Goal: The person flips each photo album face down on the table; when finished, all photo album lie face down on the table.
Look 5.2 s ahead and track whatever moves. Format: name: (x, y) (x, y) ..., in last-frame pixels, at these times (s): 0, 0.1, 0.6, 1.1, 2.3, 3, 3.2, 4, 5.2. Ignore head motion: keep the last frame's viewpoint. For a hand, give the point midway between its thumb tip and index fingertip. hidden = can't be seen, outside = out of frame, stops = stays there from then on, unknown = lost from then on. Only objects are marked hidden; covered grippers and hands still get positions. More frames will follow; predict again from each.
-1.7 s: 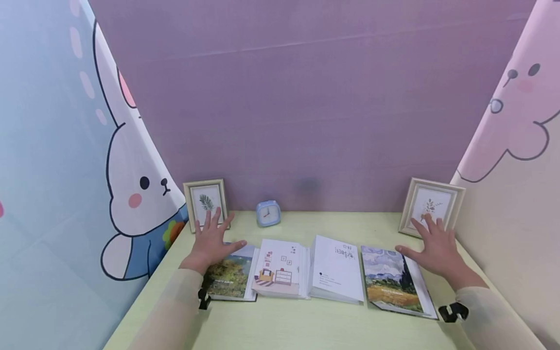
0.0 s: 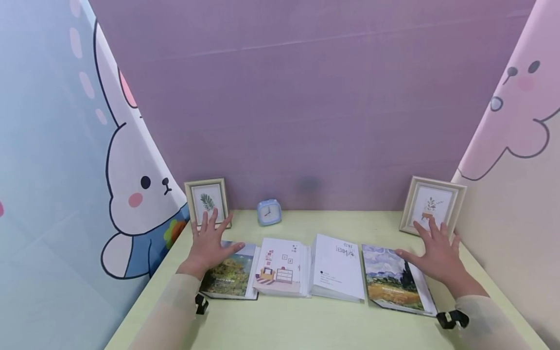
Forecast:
left hand: (235, 230) (235, 230) (239, 231) (246, 235) (284, 242) (315, 252) (325, 256) (349, 263) (373, 277)
right hand: (406, 237) (406, 238) (410, 240) (410, 247) (405, 261) (402, 273) (400, 275) (402, 279) (404, 282)

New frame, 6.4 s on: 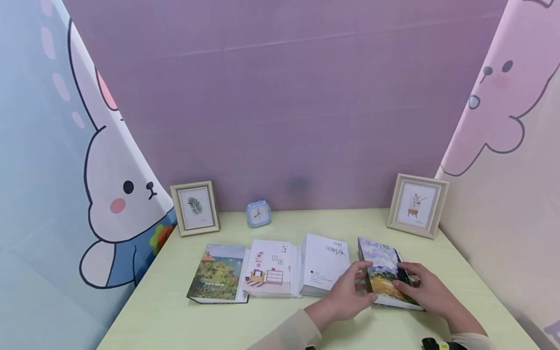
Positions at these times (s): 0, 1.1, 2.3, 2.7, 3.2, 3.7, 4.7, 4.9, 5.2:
photo album with wheat field and cypress painting cover: (388, 272) (381, 265) (379, 263) (383, 264) (389, 268) (393, 271) stops
left hand: (374, 280) (376, 272) (374, 271) (378, 280) (383, 293) (383, 298) (387, 307) stops
right hand: (394, 274) (386, 267) (388, 262) (397, 258) (409, 256) (416, 261) (416, 268) (416, 270) (416, 274)

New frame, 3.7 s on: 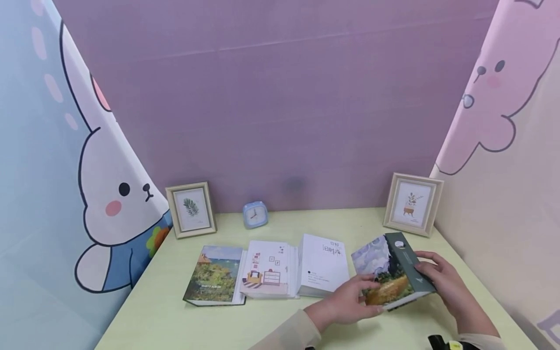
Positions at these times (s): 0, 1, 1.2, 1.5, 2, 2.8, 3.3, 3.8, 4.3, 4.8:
left hand: (381, 297) (385, 306) (386, 307) (386, 309) (386, 307) (368, 278) (341, 262) (311, 258) (297, 266) (298, 271)
right hand: (412, 259) (413, 266) (412, 268) (412, 273) (413, 276) (404, 259) (374, 257) (347, 262) (331, 274) (327, 283)

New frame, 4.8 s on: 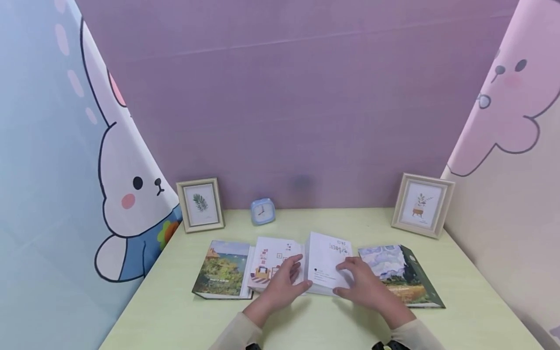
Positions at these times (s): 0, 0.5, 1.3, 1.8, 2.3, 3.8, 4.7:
white photo album with black lettering: (331, 263) (331, 264) (331, 264) (331, 262) (330, 260) (320, 259) (321, 259)
right hand: (334, 282) (338, 281) (339, 280) (339, 279) (337, 277) (329, 271) (330, 264)

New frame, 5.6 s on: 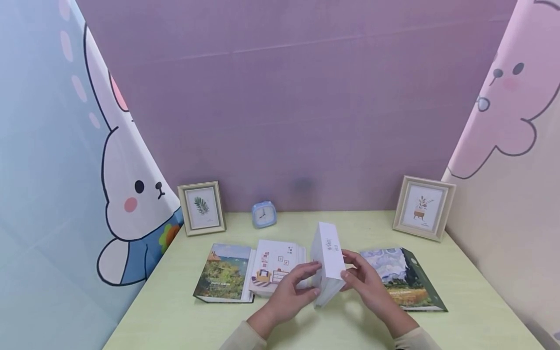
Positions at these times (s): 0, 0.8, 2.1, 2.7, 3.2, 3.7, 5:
white photo album with black lettering: (328, 262) (333, 263) (336, 266) (335, 269) (336, 270) (340, 273) (341, 272)
left hand: (318, 279) (322, 288) (326, 298) (326, 301) (329, 301) (333, 305) (311, 284)
right hand: (340, 261) (344, 260) (352, 263) (352, 271) (353, 271) (360, 274) (350, 263)

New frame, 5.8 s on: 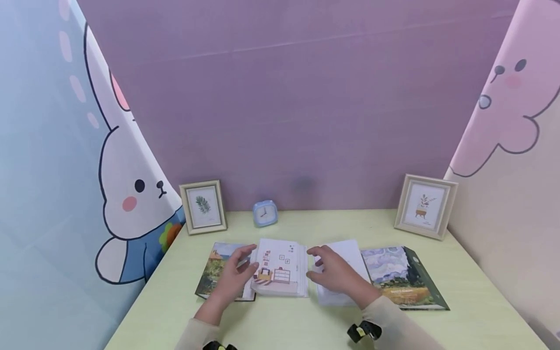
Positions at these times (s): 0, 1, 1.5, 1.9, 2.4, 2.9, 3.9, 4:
left hand: (256, 256) (251, 260) (257, 265) (256, 271) (256, 269) (255, 264) (253, 259) (253, 258)
right hand: (306, 264) (287, 274) (284, 278) (284, 281) (285, 282) (283, 280) (280, 275) (279, 274)

